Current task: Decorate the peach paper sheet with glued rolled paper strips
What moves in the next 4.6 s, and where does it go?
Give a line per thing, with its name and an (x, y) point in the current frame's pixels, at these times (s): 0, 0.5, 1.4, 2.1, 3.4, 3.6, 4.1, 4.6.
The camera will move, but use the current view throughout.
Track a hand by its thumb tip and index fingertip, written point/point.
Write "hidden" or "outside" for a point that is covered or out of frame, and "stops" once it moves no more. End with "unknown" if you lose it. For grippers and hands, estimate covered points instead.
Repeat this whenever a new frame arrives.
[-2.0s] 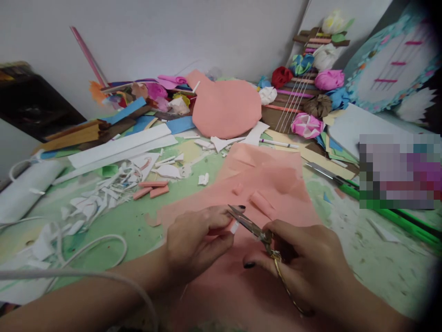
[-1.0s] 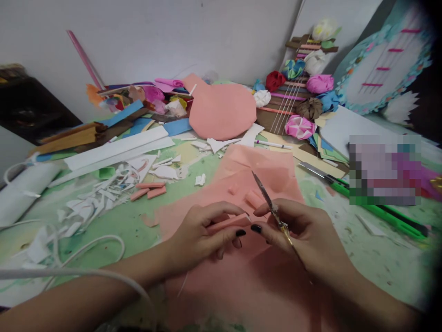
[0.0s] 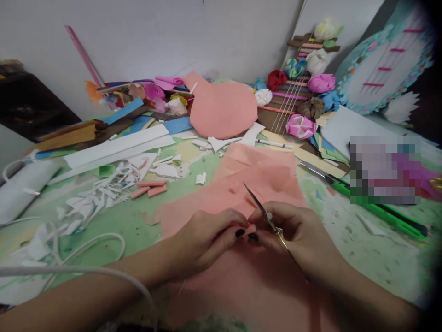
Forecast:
left hand: (235, 231)/(247, 231) (236, 234)/(246, 236) (239, 231)/(251, 231) (242, 230)/(250, 233) (247, 222)/(244, 232) (247, 222)/(243, 232) (246, 221)/(241, 231) (244, 220)/(240, 230)

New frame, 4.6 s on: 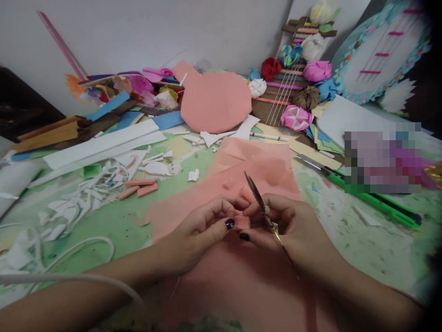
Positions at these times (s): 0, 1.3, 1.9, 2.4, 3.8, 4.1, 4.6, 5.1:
gold-handled scissors: (272, 224) (278, 218) (292, 201) (273, 218) (262, 234) stops
small peach paper-wrapped roll: (241, 222) (233, 210) (241, 196) (224, 200) (224, 209) stops
left hand: (236, 217)/(233, 228) (215, 191)/(213, 197) (233, 212)/(233, 203) (223, 202)/(230, 215) (227, 208)/(236, 215) (229, 208)/(237, 218) (228, 207)/(234, 219) (228, 208)/(232, 220)
right hand: (241, 235)/(249, 224) (247, 228)/(251, 214) (251, 217)/(264, 196) (242, 227)/(250, 215) (233, 248)/(253, 243) (233, 246)/(249, 240) (232, 245)/(242, 235) (233, 243)/(255, 244)

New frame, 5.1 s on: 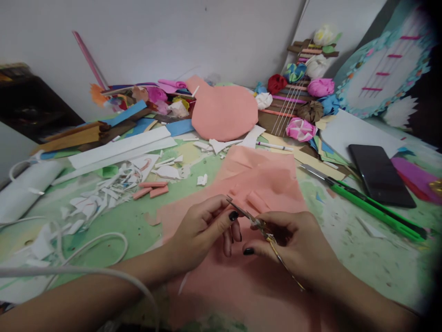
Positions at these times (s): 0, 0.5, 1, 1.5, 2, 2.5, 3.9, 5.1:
gold-handled scissors: (267, 236) (267, 237) (267, 236) (297, 204) (330, 190) (326, 205) stops
small peach paper-wrapped roll: (233, 211) (236, 214) (235, 214) (237, 216) (245, 226) stops
left hand: (237, 211)/(241, 223) (240, 216)/(244, 226) (239, 215)/(240, 228) (241, 216)/(250, 220) (246, 229)/(248, 221) (246, 228)/(239, 222) (241, 232)/(253, 233) (248, 226)/(242, 216)
right hand: (241, 245)/(261, 248) (239, 251)/(266, 248) (241, 245)/(257, 243) (274, 204)/(280, 204) (327, 200)/(336, 201) (269, 224)/(265, 226) (260, 232)/(251, 234) (256, 231)/(252, 234)

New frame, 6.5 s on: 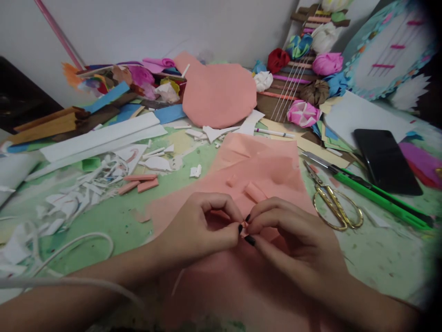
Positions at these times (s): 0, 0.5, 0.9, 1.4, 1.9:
left hand: (242, 231)/(244, 234) (242, 233)/(243, 239) (245, 239)/(247, 245) (242, 241)/(240, 244) (240, 233)/(241, 239)
right hand: (256, 234)/(249, 240) (253, 238)/(254, 242) (250, 238)/(256, 236) (246, 239)/(253, 230) (252, 237)/(252, 235)

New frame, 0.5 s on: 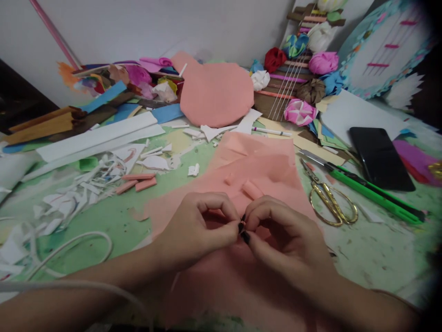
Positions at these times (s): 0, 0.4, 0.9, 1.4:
right hand: (249, 233)/(250, 237) (246, 233)/(253, 231) (242, 235)/(249, 226) (248, 233)/(249, 231)

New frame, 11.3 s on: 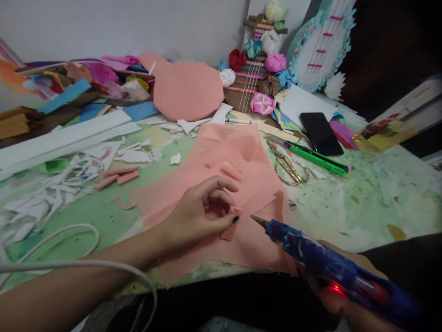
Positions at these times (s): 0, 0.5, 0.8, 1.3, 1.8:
blue hot glue gun: (335, 269) (317, 259) (314, 258) stops
left hand: (238, 215)/(237, 194) (239, 217)/(237, 203) (239, 217)/(239, 205) (240, 219)/(240, 210) (240, 219)/(240, 211)
right hand: (321, 292)/(296, 262) (300, 282)/(297, 278) (296, 281)/(297, 280) (290, 276)/(303, 280) (294, 277)/(294, 275)

